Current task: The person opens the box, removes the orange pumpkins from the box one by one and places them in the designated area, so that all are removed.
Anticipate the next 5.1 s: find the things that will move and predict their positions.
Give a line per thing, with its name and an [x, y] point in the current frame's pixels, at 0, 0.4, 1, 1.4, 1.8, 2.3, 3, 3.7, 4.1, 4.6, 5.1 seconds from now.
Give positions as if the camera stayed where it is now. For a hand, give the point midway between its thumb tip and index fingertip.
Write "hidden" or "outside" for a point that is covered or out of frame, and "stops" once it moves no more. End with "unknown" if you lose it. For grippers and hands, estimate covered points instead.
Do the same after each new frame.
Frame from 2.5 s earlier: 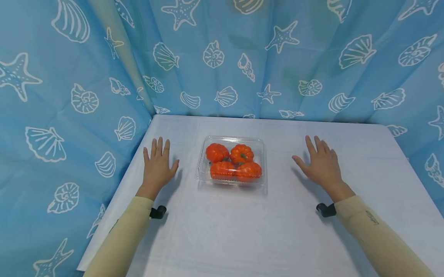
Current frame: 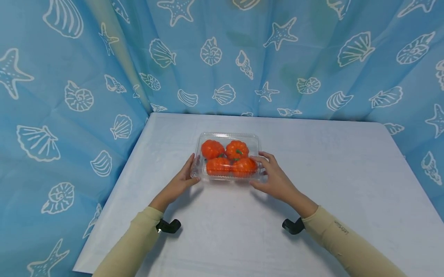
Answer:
right hand: [252, 169] [251, 169] [251, 169] [251, 169] [251, 168] [251, 167] [253, 167] [255, 173] [257, 165] [260, 143] [259, 129]

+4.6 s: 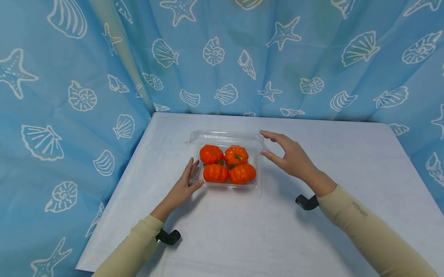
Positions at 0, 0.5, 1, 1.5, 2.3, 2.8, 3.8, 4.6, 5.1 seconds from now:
right hand: [263, 143] [262, 129] [262, 118] [264, 109] [262, 112] [262, 122] [260, 135] [262, 138] [257, 150]

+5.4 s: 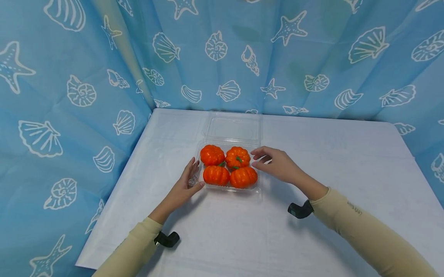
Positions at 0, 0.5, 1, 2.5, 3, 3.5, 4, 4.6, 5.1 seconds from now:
right hand: [254, 159] [246, 171] [244, 173] [248, 174] stops

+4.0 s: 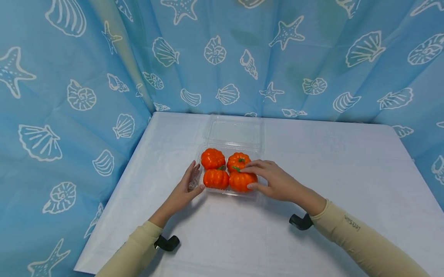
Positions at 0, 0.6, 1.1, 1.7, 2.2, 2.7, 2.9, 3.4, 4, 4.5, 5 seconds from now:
small orange pumpkin: [243, 181] [243, 181] [243, 180] [246, 178] [251, 173] [263, 165] [268, 161] [282, 157] [286, 157] stops
right hand: [247, 178] [246, 178] [247, 176] [250, 174] [255, 171] [267, 165] [273, 162] [286, 157] [290, 157] stops

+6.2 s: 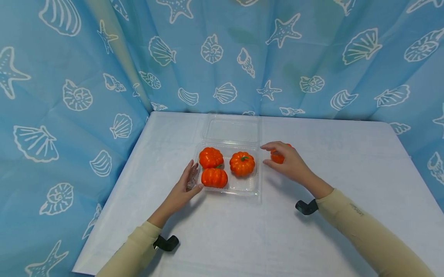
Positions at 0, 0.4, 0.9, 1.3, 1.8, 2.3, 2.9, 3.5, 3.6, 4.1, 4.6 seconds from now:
small orange pumpkin: [242, 164] [242, 164] [240, 165] [239, 165] [237, 166] [237, 166] [237, 164] [241, 161] [243, 161] [249, 158] [261, 155]
right hand: [264, 154] [250, 159] [243, 162] [240, 163] [237, 165] [237, 166] [238, 164] [242, 161] [243, 161] [250, 158] [261, 155]

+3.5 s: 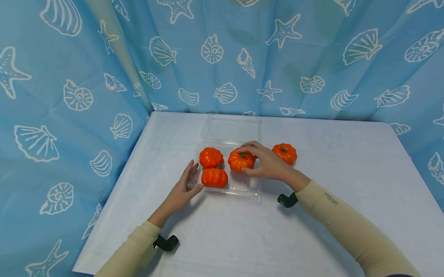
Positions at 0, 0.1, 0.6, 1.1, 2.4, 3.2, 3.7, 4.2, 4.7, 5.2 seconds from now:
small orange pumpkin: [241, 162] [243, 161] [250, 158] [261, 155] [306, 149] [305, 156] [301, 157] stops
right hand: [242, 161] [243, 161] [250, 159] [261, 156] [305, 149] [304, 156] [300, 156] [301, 153] [302, 151] [297, 149]

